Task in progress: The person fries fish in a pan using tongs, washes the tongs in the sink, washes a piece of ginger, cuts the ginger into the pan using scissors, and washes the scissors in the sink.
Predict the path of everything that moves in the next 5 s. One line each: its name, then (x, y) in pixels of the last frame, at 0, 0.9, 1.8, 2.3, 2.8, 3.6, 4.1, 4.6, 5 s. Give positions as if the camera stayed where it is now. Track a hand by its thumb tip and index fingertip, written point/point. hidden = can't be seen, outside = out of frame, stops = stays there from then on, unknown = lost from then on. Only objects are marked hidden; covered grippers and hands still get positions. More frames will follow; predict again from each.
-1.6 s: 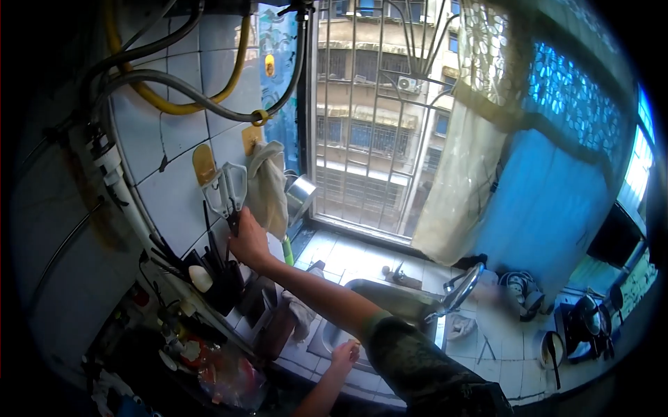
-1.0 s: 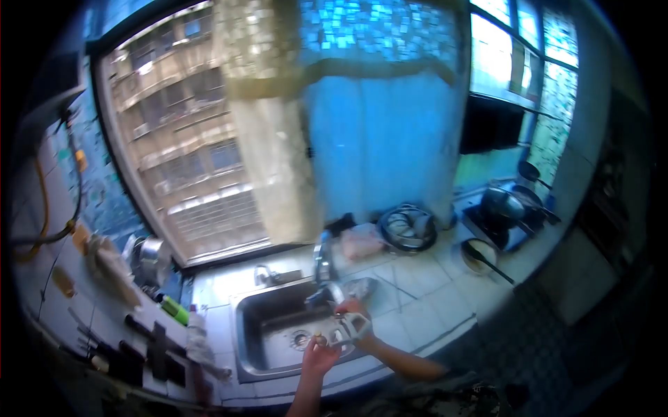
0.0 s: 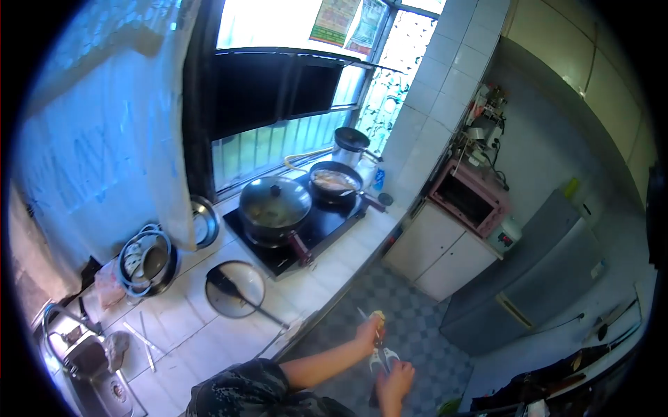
white-handled kitchen scissors: (379, 346) (425, 262) (373, 178) (364, 175) (365, 176) (364, 176) (363, 179) (366, 175) (364, 173)
piece of ginger: (377, 316) (407, 242) (358, 169) (344, 174) (345, 175) (340, 178) (345, 168) (340, 170) (336, 172)
left hand: (379, 317)/(381, 322) (408, 243)/(404, 245) (360, 169)/(360, 172) (344, 172)/(347, 176) (345, 175)/(347, 176) (341, 175)/(340, 179) (345, 170)/(349, 171) (342, 170)/(344, 173) (338, 172)/(337, 176)
right hand: (383, 369)/(393, 363) (421, 266)/(423, 264) (374, 180)/(374, 190) (365, 175)/(367, 188) (367, 174)/(367, 190) (365, 173)/(365, 188) (366, 175)/(364, 194) (368, 172)/(367, 189) (365, 171)/(366, 186)

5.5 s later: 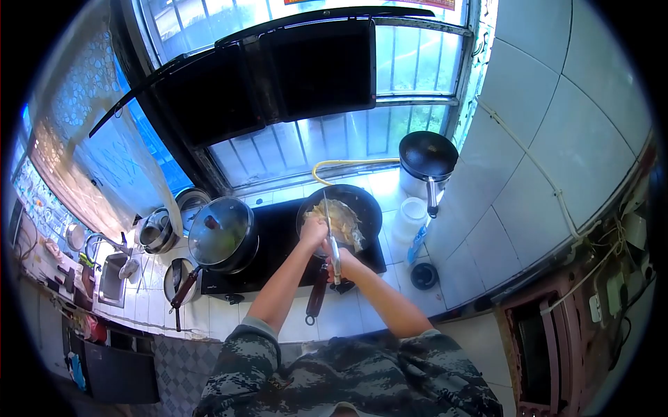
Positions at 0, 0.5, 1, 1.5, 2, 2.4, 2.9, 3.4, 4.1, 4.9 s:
white-handled kitchen scissors: (332, 239) (336, 252) (330, 248) (336, 247) (340, 248) (343, 249) (337, 245) stops
right hand: (321, 240)/(327, 261) (325, 250)/(333, 265) (321, 256)/(341, 272) (325, 259)/(353, 263) (331, 260)/(351, 270) (331, 256)/(352, 265) (326, 259)/(349, 268) (325, 256)/(348, 268) (325, 257)/(351, 261) (327, 248)/(345, 261)

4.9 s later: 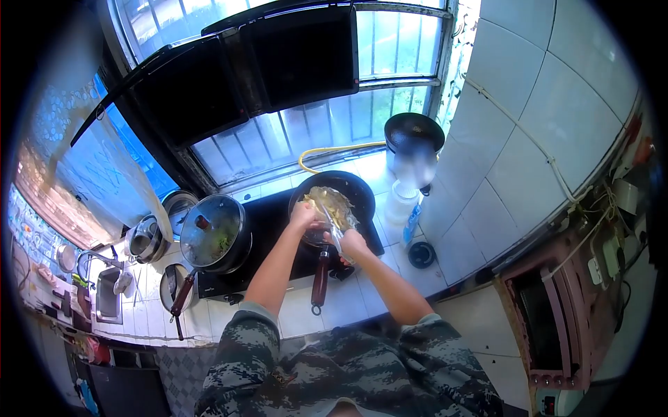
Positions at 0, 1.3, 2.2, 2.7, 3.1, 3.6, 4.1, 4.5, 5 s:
white-handled kitchen scissors: (335, 229) (480, 337) (401, 359) (246, 395) (219, 378) (188, 368) (176, 354) (177, 352) (153, 355)
piece of ginger: (311, 204) (609, 267) hidden hidden hidden hidden hidden hidden hidden
left hand: (314, 209)/(318, 209) (604, 266)/(608, 255) (378, 381)/(378, 375) (241, 389)/(247, 382) (219, 374)/(223, 368) (185, 361)/(191, 356) (174, 348)/(178, 344) (173, 346)/(177, 341) (151, 351)/(155, 347)
right hand: (324, 235)/(343, 247) (477, 351)/(488, 346) (411, 370)/(418, 357) (274, 392)/(274, 384) (316, 265)/(313, 273) (316, 259)/(316, 262) (308, 270)/(309, 269) (288, 267)/(291, 267) (233, 328)/(233, 334)

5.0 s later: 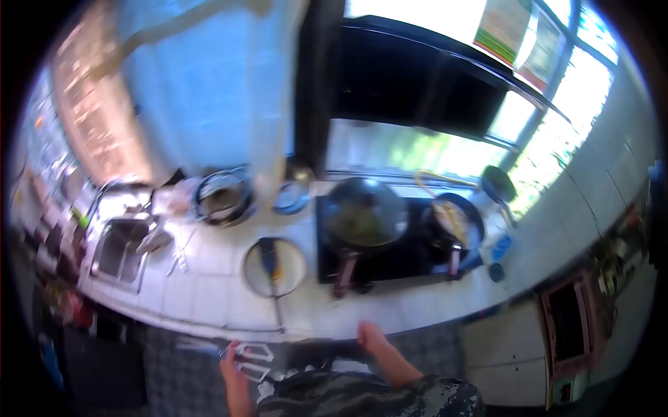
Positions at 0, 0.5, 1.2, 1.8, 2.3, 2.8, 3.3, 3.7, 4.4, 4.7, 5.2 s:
white-handled kitchen scissors: (230, 353) (127, 336) (108, 261) (114, 245) (112, 249) (105, 247) (102, 244) (109, 246) (105, 258) (100, 260) (86, 258)
chrome faucet lever: hidden (104, 223) (144, 193) (149, 198) (149, 198) (149, 198) (149, 198) (149, 198) (141, 204) (146, 200) (100, 203)
left hand: (229, 347)/(235, 342) (130, 329)/(134, 325) (114, 259)/(115, 262) (120, 247)/(121, 246) (124, 251)/(126, 249) (118, 251)/(119, 255) (121, 238)/(121, 241) (122, 245)/(125, 249) (111, 254)/(115, 256) (105, 254)/(109, 257) (91, 251)/(93, 253)
right hand: (362, 320)/(362, 325) (166, 330)/(169, 325) (157, 190)/(158, 193) (138, 217)/(142, 219) (112, 256)/(115, 261) (110, 246)/(105, 252) (109, 244)/(96, 253) (110, 251)/(115, 261) (144, 203)/(150, 200) (149, 201)/(154, 196) (94, 256)/(92, 247)

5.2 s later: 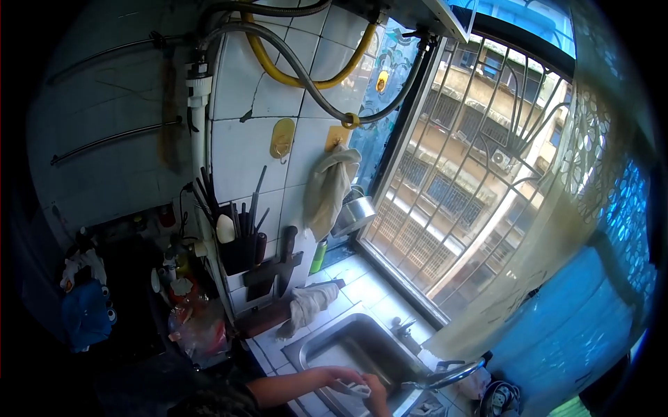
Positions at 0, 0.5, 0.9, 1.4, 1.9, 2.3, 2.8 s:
white-handled kitchen scissors: (350, 388) (333, 237) (286, 211) (277, 198) hidden hidden hidden
left hand: (362, 380)/(363, 386) (311, 357)/(314, 360) (302, 362)/(298, 365) (328, 408)/(333, 400) outside unknown
right hand: (357, 387)/(364, 376) (317, 265)/(319, 272) (273, 235)/(274, 243) (361, 408)/(373, 403) unknown

